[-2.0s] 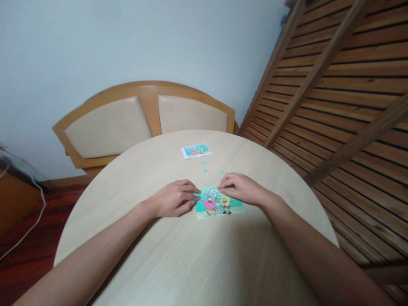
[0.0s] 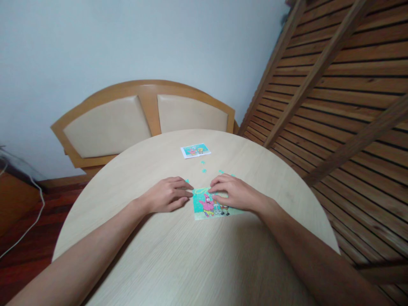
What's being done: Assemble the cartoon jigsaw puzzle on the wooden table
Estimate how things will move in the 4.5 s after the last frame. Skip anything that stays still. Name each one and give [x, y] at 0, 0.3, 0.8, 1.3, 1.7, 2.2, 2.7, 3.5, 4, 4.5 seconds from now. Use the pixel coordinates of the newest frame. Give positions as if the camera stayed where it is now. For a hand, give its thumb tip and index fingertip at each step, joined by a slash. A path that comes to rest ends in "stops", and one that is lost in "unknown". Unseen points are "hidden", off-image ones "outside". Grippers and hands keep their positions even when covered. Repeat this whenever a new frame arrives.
partly assembled cartoon jigsaw puzzle: [217, 203] [216, 203] [214, 203] [196, 217] [198, 217] [202, 217] [192, 197] [197, 203] stops
left hand: [187, 199]/[193, 199] [187, 202]/[194, 200] [185, 193]/[188, 194] [180, 180]/[183, 177] [187, 187]/[186, 173] [200, 209]/[197, 185] [191, 199]/[189, 179] [195, 207]/[207, 200] [195, 208]/[207, 201] [194, 210]/[207, 204]
right hand: [213, 198]/[208, 195] [204, 206]/[200, 202] [205, 207]/[199, 201] [193, 238]/[181, 210] [208, 195]/[210, 173] [211, 193]/[215, 171] [224, 185]/[221, 177] [222, 186]/[215, 182] [220, 189]/[217, 186] [228, 180]/[224, 179]

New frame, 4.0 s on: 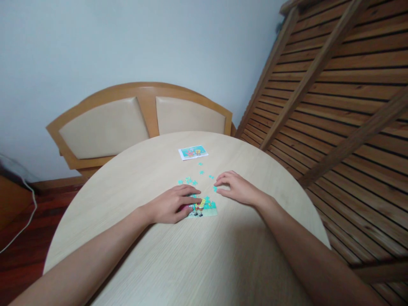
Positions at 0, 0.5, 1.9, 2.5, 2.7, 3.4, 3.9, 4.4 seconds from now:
left hand: [192, 210]/[204, 203] [191, 212]/[204, 205] [191, 213]/[199, 206] [192, 218]/[203, 208] stops
right hand: [217, 191]/[215, 187] [225, 182]/[221, 180] [209, 190]/[204, 191] [206, 195]/[201, 193] [205, 196]/[203, 194] [210, 196]/[209, 195] [210, 197]/[209, 195] [208, 196]/[206, 196]

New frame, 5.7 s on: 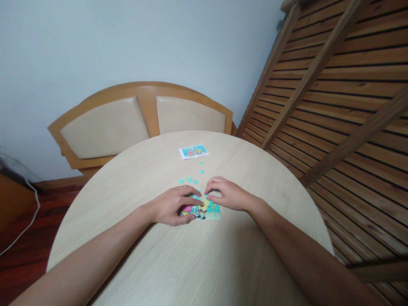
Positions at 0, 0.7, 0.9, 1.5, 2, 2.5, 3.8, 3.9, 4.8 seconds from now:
small turquoise puzzle piece: [189, 178] [189, 178] [188, 178] [184, 177] [184, 177] [184, 177] [192, 185] [197, 187] [199, 192]
left hand: [193, 218]/[204, 207] [194, 210]/[202, 204] [187, 188]/[193, 184] [181, 182]/[183, 178] [181, 182]/[183, 177] [182, 185]/[183, 178] [193, 185]/[194, 189] [196, 187]/[197, 191] [195, 206]/[197, 198]
right hand: [208, 198]/[205, 196] [207, 199]/[204, 198] [207, 196]/[201, 193] [207, 195]/[202, 193] [207, 195]/[203, 194] [207, 195]/[202, 194] [200, 193]/[194, 181] [200, 191]/[193, 183] [203, 194]/[200, 194]

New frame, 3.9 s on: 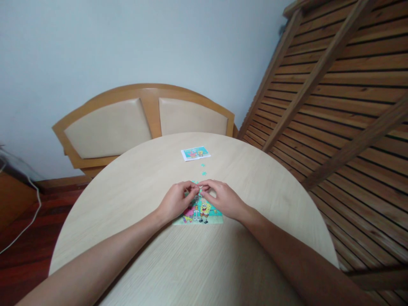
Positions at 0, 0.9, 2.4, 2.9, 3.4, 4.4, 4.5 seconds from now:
left hand: [198, 189]/[200, 193] [197, 208]/[199, 200] [197, 209]/[198, 200] [198, 209]/[198, 200] [178, 186]/[180, 183] [180, 187]/[180, 187] [181, 187]/[180, 187]
right hand: [202, 193]/[196, 185] [205, 196]/[202, 196] [206, 193]/[202, 194] [205, 192]/[200, 192] [209, 191]/[205, 190] [218, 187]/[213, 187] [218, 187]/[213, 187]

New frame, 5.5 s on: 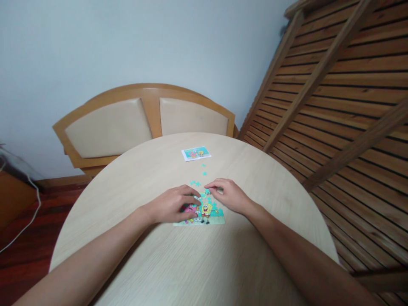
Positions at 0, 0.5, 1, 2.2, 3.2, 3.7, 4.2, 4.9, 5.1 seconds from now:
small turquoise puzzle piece: [204, 166] [204, 166] [204, 166] [204, 166] [204, 166] [210, 177] [217, 190] stops
right hand: [210, 189]/[203, 190] [210, 191]/[203, 193] [209, 195]/[202, 194] [210, 192]/[205, 193] [206, 178]/[204, 171] [200, 178]/[196, 176] [221, 192]/[217, 192] [219, 196]/[217, 190] [218, 195]/[218, 191]

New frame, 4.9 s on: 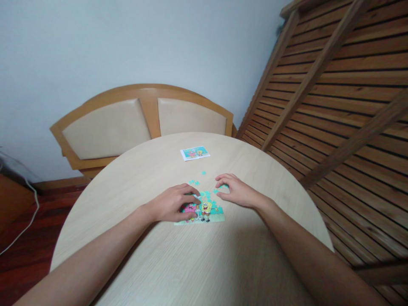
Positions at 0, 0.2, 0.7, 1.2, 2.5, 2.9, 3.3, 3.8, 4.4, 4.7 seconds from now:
small turquoise puzzle piece: [216, 191] [216, 191] [216, 190] [216, 191] [209, 190] [202, 198] [201, 199] [202, 199] [203, 199] hidden
left hand: [197, 217]/[202, 206] [196, 216]/[202, 206] [197, 217]/[202, 206] [196, 216]/[202, 206] [197, 217]/[202, 206] [197, 217]/[203, 206] [197, 217]/[203, 206] [197, 217]/[203, 205] [196, 217]/[202, 206] [196, 203]/[198, 198]
right hand: [218, 195]/[216, 189] [217, 194]/[217, 190] [217, 193]/[216, 190] [217, 194]/[215, 191] [210, 191]/[209, 192] [202, 198]/[203, 198] [201, 198]/[204, 199] [202, 198]/[203, 199] [208, 201]/[205, 202] [210, 198]/[205, 195]

